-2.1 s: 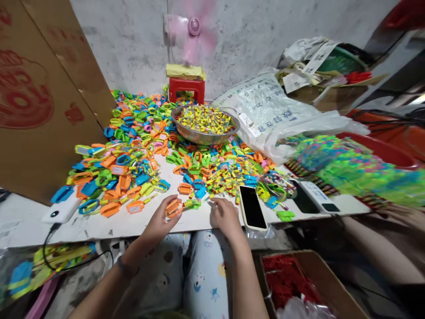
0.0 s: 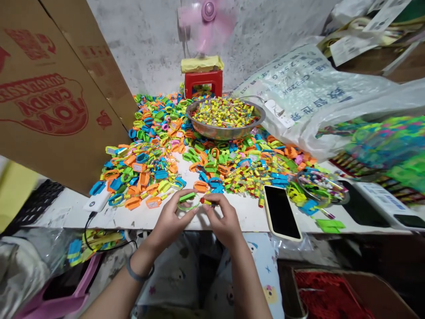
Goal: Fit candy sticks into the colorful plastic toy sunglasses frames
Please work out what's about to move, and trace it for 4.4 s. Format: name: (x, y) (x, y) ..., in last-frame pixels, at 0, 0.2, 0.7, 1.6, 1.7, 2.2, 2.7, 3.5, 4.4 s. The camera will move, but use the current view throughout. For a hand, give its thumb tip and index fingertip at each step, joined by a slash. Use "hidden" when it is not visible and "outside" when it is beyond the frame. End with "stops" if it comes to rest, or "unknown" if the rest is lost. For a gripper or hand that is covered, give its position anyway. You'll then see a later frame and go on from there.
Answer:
green plastic toy frame: (187, 198) (186, 199) (184, 208) hidden hidden hidden hidden hidden hidden
yellow candy stick: (207, 202) (206, 204) (201, 211) hidden hidden hidden hidden hidden hidden
orange plastic toy frame: (201, 186) (201, 186) (201, 186) (201, 186) (201, 186) (198, 185) (192, 188) (184, 202) (177, 208)
yellow candy stick: hidden hidden hidden hidden hidden hidden (205, 197) (204, 205) (188, 214)
left hand: (197, 207)/(195, 192) (195, 209)/(194, 194) (193, 212)/(188, 195) (178, 172)/(179, 164) (184, 176)/(183, 171) (195, 187)/(199, 178) (197, 192)/(194, 183) (193, 204)/(190, 194) (186, 203)/(183, 191)
right hand: (206, 204)/(204, 201) (205, 205)/(204, 203) (197, 214)/(200, 214) (221, 201)/(219, 195) (220, 201)/(217, 194) (210, 202)/(205, 195) (204, 198)/(202, 197) (205, 205)/(202, 201) (182, 215)/(187, 216)

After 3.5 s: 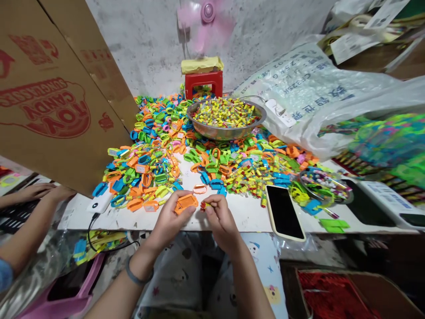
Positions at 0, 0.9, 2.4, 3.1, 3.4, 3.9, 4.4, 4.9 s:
orange plastic toy frame: (186, 203) (179, 209) hidden hidden hidden hidden hidden hidden
yellow candy stick: (207, 206) (190, 214) hidden hidden hidden hidden hidden hidden
orange plastic toy frame: (200, 189) (200, 189) (201, 200) (197, 211) (192, 209) (188, 210) (185, 211) (177, 216)
yellow candy stick: hidden hidden (240, 195) (224, 198) (212, 204) (208, 209) (203, 211) (193, 217)
left hand: (195, 205)/(192, 195) (188, 204)/(185, 191) (203, 197)/(206, 197) (207, 215)/(205, 206) (201, 211)/(202, 202) (199, 215)/(193, 202) (196, 216)/(192, 201) (188, 209)/(189, 210)
right hand: (207, 205)/(205, 202) (185, 215)/(189, 217) (239, 195)/(241, 196) (222, 195)/(217, 199) (210, 203)/(206, 198) (206, 211)/(205, 209) (201, 212)/(199, 214) (186, 218)/(191, 222)

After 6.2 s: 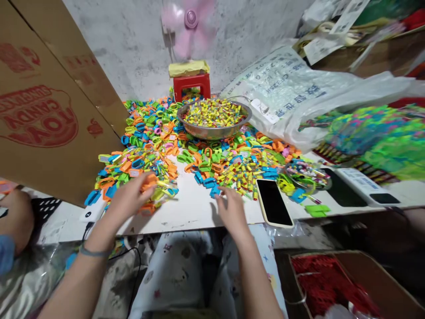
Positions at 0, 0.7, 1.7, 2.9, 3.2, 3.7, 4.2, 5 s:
blue plastic toy frame: (215, 191) (215, 191) (189, 204) (181, 204) (179, 205) (122, 153) hidden hidden
yellow candy stick: hidden (231, 190) (201, 203) (196, 202) (191, 209) hidden hidden hidden
left hand: (156, 185)/(153, 174) (178, 175)/(175, 170) (197, 210)/(190, 199) (191, 205)/(181, 191) (190, 205)/(183, 186) (129, 152)/(122, 145) (132, 157)/(127, 152) (194, 170)/(191, 170)
right hand: (217, 196)/(215, 190) (232, 195)/(230, 191) (198, 205)/(194, 201) (196, 208)/(193, 207) (191, 209)/(193, 214) (233, 199)/(234, 194) (224, 199)/(229, 198) (215, 197)/(213, 191)

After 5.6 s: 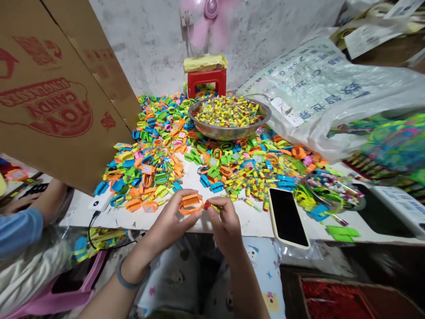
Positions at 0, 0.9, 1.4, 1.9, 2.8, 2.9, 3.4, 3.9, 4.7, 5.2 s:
orange plastic toy frame: (191, 204) (176, 202) (145, 155) hidden hidden hidden hidden hidden hidden hidden
yellow candy stick: (212, 206) (196, 206) hidden hidden hidden hidden hidden hidden hidden hidden
blue plastic toy frame: (205, 180) (205, 180) (205, 180) (206, 183) (193, 198) (195, 199) (187, 203) (185, 215) stops
yellow candy stick: hidden hidden (243, 207) (242, 204) (211, 211) (214, 209) (211, 209) (207, 215) stops
left hand: (199, 211)/(195, 194) (184, 202)/(182, 195) (151, 154)/(149, 145) (207, 184)/(207, 182) (201, 207)/(194, 191) (200, 208)/(193, 187) (200, 211)/(196, 193) (201, 224)/(196, 204) (201, 223)/(193, 208) (201, 224)/(195, 209)
right hand: (210, 206)/(208, 202) (198, 213)/(204, 206) (244, 206)/(244, 207) (242, 205)/(240, 205) (208, 210)/(205, 207) (212, 211)/(208, 206) (210, 214)/(206, 208) (204, 218)/(205, 218) (208, 218)/(205, 218) (208, 221)/(203, 223)

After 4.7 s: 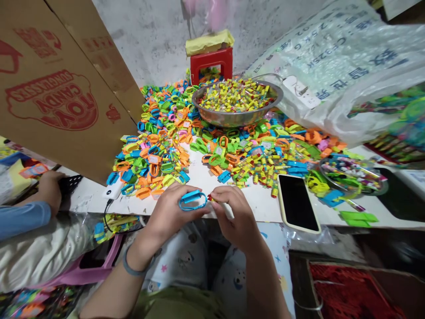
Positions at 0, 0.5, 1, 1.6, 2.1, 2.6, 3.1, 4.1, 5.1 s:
blue plastic toy frame: (193, 201) (193, 202) (186, 206) (176, 221) (179, 214) (179, 208) (181, 205) hidden hidden
yellow candy stick: (213, 198) (213, 201) (204, 213) (187, 204) (175, 197) (180, 192) (186, 197) hidden hidden
left hand: (207, 207)/(200, 194) (208, 209)/(202, 195) (199, 212)/(198, 212) (180, 218)/(176, 219) (180, 206)/(174, 205) (179, 202)/(175, 199) (179, 201)/(181, 197) (153, 142)/(151, 138) (218, 194)/(214, 184)
right hand: (215, 202)/(211, 202) (215, 205)/(210, 207) (200, 213)/(203, 218) (185, 214)/(182, 216) (184, 206)/(188, 189) (183, 200)/(182, 201) (202, 199)/(199, 191) unknown

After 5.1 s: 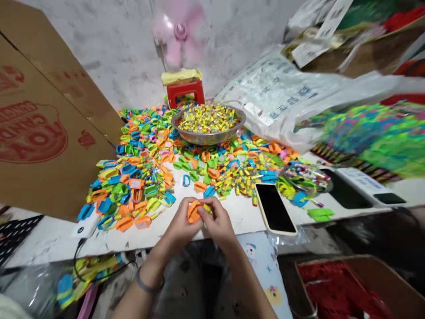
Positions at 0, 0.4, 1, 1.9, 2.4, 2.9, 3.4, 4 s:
orange plastic toy frame: (194, 211) (182, 217) (178, 221) (160, 206) hidden hidden hidden hidden
yellow candy stick: (207, 207) (200, 210) (198, 216) (176, 205) hidden hidden hidden hidden
blue plastic toy frame: (209, 191) (209, 191) (209, 191) (209, 191) (209, 191) (206, 196) (160, 222) (144, 244)
yellow candy stick: hidden hidden hidden hidden hidden (217, 197) (170, 223) (151, 242)
left hand: (203, 213)/(198, 203) (188, 214)/(184, 214) (188, 223)/(179, 208) (167, 206)/(164, 194) (149, 172)/(143, 162) (209, 200)/(207, 200) (156, 225)/(158, 212) (144, 255)/(147, 228)
right hand: (200, 206)/(198, 202) (198, 211)/(194, 206) (196, 216)/(194, 216) (203, 214)/(205, 204) (216, 203)/(216, 199) (217, 201)/(215, 198) (172, 227)/(169, 220) (153, 244)/(148, 247)

